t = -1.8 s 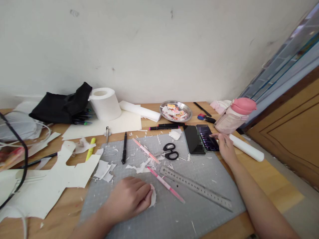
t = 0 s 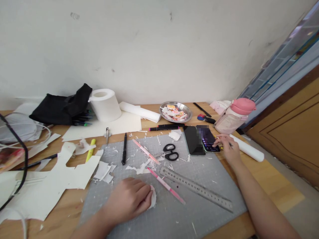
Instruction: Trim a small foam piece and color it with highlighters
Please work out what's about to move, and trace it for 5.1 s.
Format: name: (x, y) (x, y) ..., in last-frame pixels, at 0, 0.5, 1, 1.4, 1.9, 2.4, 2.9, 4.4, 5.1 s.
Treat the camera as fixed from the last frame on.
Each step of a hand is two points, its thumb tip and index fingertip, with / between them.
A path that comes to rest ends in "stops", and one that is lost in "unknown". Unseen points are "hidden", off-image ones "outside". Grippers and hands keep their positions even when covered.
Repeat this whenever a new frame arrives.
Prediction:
right hand: (220, 136)/(215, 144) (218, 135)/(211, 136) (218, 135)/(210, 139) (215, 135)/(208, 135) (219, 134)/(210, 135) (218, 134)/(210, 133) (219, 134)/(211, 133) (220, 133)/(212, 134) (217, 135)/(210, 137)

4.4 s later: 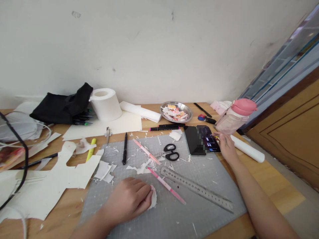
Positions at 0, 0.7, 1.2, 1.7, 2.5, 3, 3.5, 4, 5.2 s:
right hand: (221, 134)/(213, 134) (218, 135)/(211, 137) (222, 135)/(219, 132) (222, 134)/(219, 134) (224, 134)/(222, 137) (219, 135)/(217, 136) (219, 134)/(216, 136) (217, 134)/(214, 135) (215, 131)/(209, 134)

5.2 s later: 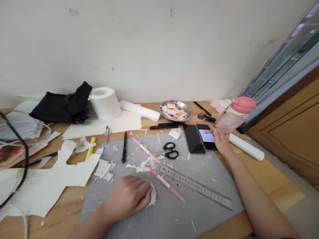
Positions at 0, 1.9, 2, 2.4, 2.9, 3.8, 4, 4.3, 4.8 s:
small white foam piece with pink coloring: (153, 195) (151, 196) (161, 200) (177, 191) (169, 172) (164, 167) (163, 168) (157, 163) (154, 157)
black-handled scissors: (166, 152) (166, 152) (166, 152) (166, 152) (168, 150) (171, 161) (171, 156) (182, 158) (178, 168)
pink highlighter pen: (166, 183) (162, 185) (166, 183) (158, 161) (148, 160) stops
steel ruler: (195, 186) (195, 186) (171, 172) (207, 200) (195, 184) stops
left hand: (152, 187)/(146, 196) (149, 196)/(147, 195) (159, 199)/(159, 194) (183, 187)/(173, 185) (167, 164)/(166, 171) (161, 161)/(158, 170) (162, 161)/(158, 171) (158, 154)/(157, 162) (161, 153)/(158, 160)
right hand: (215, 129)/(209, 132) (166, 213)/(163, 194) (170, 196)/(166, 188) (170, 170)/(169, 170) (159, 161)/(157, 160) (170, 165)/(170, 162) (170, 156)/(172, 156) (179, 140)/(177, 145) (181, 160)/(168, 149)

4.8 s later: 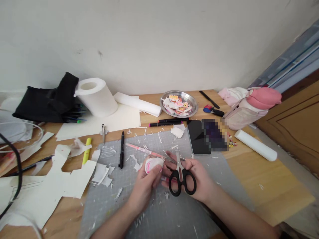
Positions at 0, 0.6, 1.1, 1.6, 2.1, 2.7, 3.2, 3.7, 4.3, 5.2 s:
small white foam piece with pink coloring: (154, 166) (169, 175) (164, 172) (161, 170) (161, 172) (152, 167) (152, 168) (150, 170) (150, 167) (152, 180)
black-handled scissors: (180, 174) (181, 167) (177, 164) (173, 161) (175, 170) (174, 172) (169, 180) (168, 180) (167, 176) (176, 167)
left hand: (162, 163)/(158, 167) (175, 173)/(176, 179) (170, 170)/(172, 175) (165, 168)/(165, 178) (164, 169)/(169, 170) (159, 163)/(158, 177) (159, 166)/(157, 177) (157, 165)/(157, 181) (153, 162)/(156, 185) (157, 173)/(156, 190)
right hand: (185, 169)/(170, 154) (179, 172)/(166, 158) (212, 135)/(208, 138) (193, 149)/(188, 157) (171, 183)/(169, 172) (173, 180)/(168, 183) (169, 189)/(164, 202) (168, 187)/(165, 202) (171, 180)/(165, 196) (167, 174)/(172, 173)

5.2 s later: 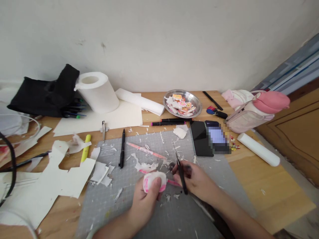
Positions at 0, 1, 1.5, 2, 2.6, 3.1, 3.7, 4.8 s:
black-handled scissors: (180, 169) (166, 163) stops
left hand: (160, 175)/(158, 192) (164, 179)/(160, 197) (164, 178)/(160, 196) (166, 178)/(160, 196) (165, 178)/(161, 195) (166, 177)/(162, 195) stops
right hand: (170, 177)/(175, 175) (222, 124)/(216, 125) (232, 127)/(223, 129) (234, 138)/(223, 144) (233, 137)/(222, 142) (234, 134)/(227, 133) (235, 134)/(227, 132) (228, 134)/(219, 134)

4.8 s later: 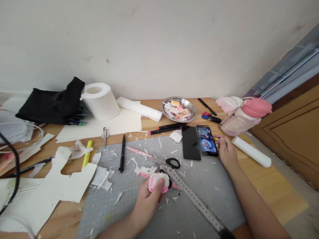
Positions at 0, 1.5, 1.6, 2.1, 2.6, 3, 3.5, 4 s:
right hand: (221, 138)/(213, 137) (216, 143)/(206, 146) (215, 143)/(205, 145) (213, 142)/(204, 142) (214, 141)/(206, 142) (219, 141)/(212, 146) (221, 141)/(215, 148) (213, 143)/(205, 146)

